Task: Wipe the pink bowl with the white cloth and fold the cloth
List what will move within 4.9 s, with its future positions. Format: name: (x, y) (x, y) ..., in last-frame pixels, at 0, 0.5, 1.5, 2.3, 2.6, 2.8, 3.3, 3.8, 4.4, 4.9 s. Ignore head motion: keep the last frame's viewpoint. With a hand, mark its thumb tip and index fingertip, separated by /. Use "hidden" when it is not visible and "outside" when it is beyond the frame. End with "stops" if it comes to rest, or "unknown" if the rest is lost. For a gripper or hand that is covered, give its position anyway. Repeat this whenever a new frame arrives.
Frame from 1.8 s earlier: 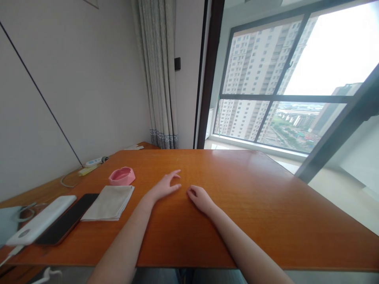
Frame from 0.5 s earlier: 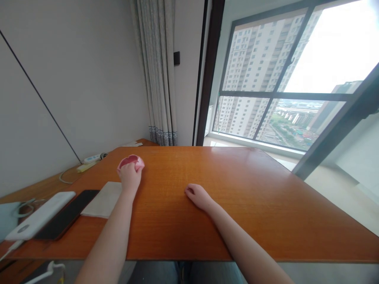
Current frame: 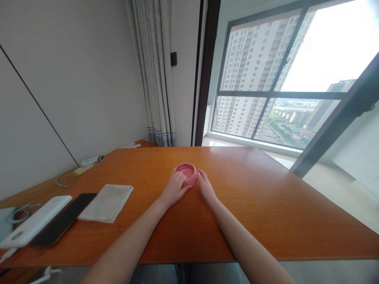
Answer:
white cloth: (107, 203) (107, 203) (115, 203) (129, 199) (136, 198) (163, 188) (195, 174) (190, 177) (190, 175) (190, 178)
left hand: (191, 185)/(188, 183) (193, 188)/(192, 184) (116, 193)/(108, 192) unknown
right hand: (198, 174)/(197, 169) (193, 178)/(194, 171) (193, 178)/(196, 170) (193, 178)/(196, 170) (193, 178)/(196, 170) (194, 176)/(197, 168) (202, 169)/(194, 171) (193, 178)/(187, 178) (191, 175)/(187, 176) (185, 187)/(184, 180)

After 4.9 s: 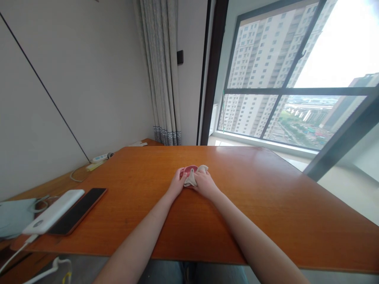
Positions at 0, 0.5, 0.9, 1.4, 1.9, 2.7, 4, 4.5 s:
pink faceted bowl: (188, 175) (190, 170) (187, 170) stops
left hand: (188, 172)/(185, 168) (185, 170)/(180, 166) (181, 168)/(177, 161) (183, 170)/(176, 161) (187, 172)/(176, 161) (184, 173)/(177, 157) (188, 173)/(172, 158) (187, 171)/(172, 160)

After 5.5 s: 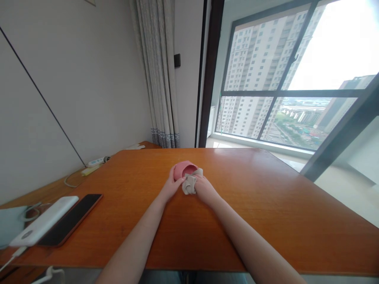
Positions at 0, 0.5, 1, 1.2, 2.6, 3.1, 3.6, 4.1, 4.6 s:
pink faceted bowl: (185, 171) (184, 172) (185, 172) (182, 172) (185, 174) (187, 187) (187, 189) (187, 190) (184, 179)
white cloth: (191, 182) (189, 183) (191, 183) (189, 185) (196, 180) (199, 178) (201, 177) (198, 180) (196, 177)
left hand: (183, 176)/(178, 165) (184, 176)/(176, 165) (185, 176)/(175, 165) (181, 177)/(176, 164) (186, 175)/(179, 169) (183, 173)/(189, 172) unknown
right hand: (189, 185)/(185, 184) (188, 185)/(185, 183) (189, 186)/(185, 182) (188, 187)/(185, 187) (189, 181)/(193, 167) (195, 181)/(192, 174) (194, 178)/(193, 172) (192, 184)/(190, 178) (191, 177)/(192, 167)

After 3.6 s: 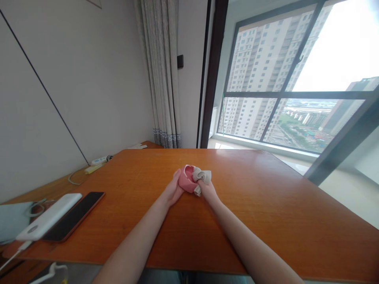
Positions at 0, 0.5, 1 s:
pink faceted bowl: (188, 189) (188, 190) (185, 180)

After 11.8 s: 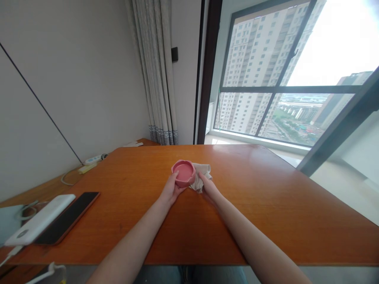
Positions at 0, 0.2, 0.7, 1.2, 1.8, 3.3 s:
pink faceted bowl: (184, 174) (187, 176) (192, 179) (192, 180) (194, 182) (188, 175)
left hand: (179, 171)/(181, 170) (181, 171)/(184, 170) (184, 172)/(188, 175) (183, 172)/(189, 175) (183, 172)/(190, 176) (187, 176)/(183, 167)

